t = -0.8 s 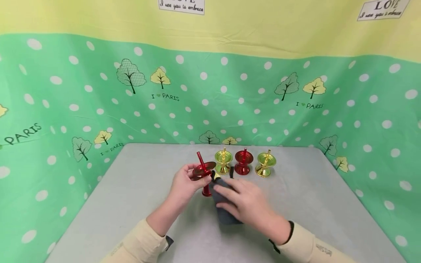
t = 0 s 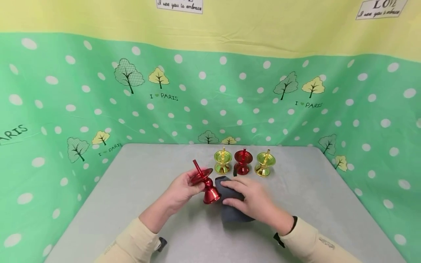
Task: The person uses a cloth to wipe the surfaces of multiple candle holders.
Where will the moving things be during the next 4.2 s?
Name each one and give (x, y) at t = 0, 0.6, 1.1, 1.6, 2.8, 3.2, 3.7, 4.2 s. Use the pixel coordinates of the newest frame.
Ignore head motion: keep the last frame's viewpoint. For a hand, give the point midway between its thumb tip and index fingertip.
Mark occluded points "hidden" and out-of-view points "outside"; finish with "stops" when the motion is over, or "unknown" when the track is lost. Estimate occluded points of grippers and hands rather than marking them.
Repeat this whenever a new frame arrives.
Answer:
shiny red candle holder: (207, 185) (204, 179) (205, 187) (206, 181) (209, 178) (206, 182) (213, 185) (195, 173)
dark gray cloth: (232, 201) (224, 199) (232, 203) (224, 200) (220, 209) (232, 199) (231, 212) (249, 201)
left hand: (204, 178) (205, 172) (204, 182) (207, 175) (208, 175) (204, 173) (212, 175) (190, 169)
right hand: (220, 194) (212, 196) (223, 196) (212, 200) (214, 188) (223, 181) (218, 193) (240, 187)

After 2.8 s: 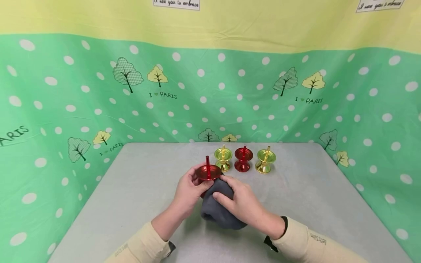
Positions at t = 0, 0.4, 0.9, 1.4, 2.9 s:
shiny red candle holder: (209, 176) (206, 180) (213, 182) (195, 171) (204, 161)
dark gray cloth: (220, 207) (232, 196) (231, 209) (249, 198) (310, 184)
left hand: (208, 173) (203, 171) (212, 173) (190, 167) (161, 163)
right hand: (214, 186) (223, 178) (218, 190) (240, 184) (304, 167)

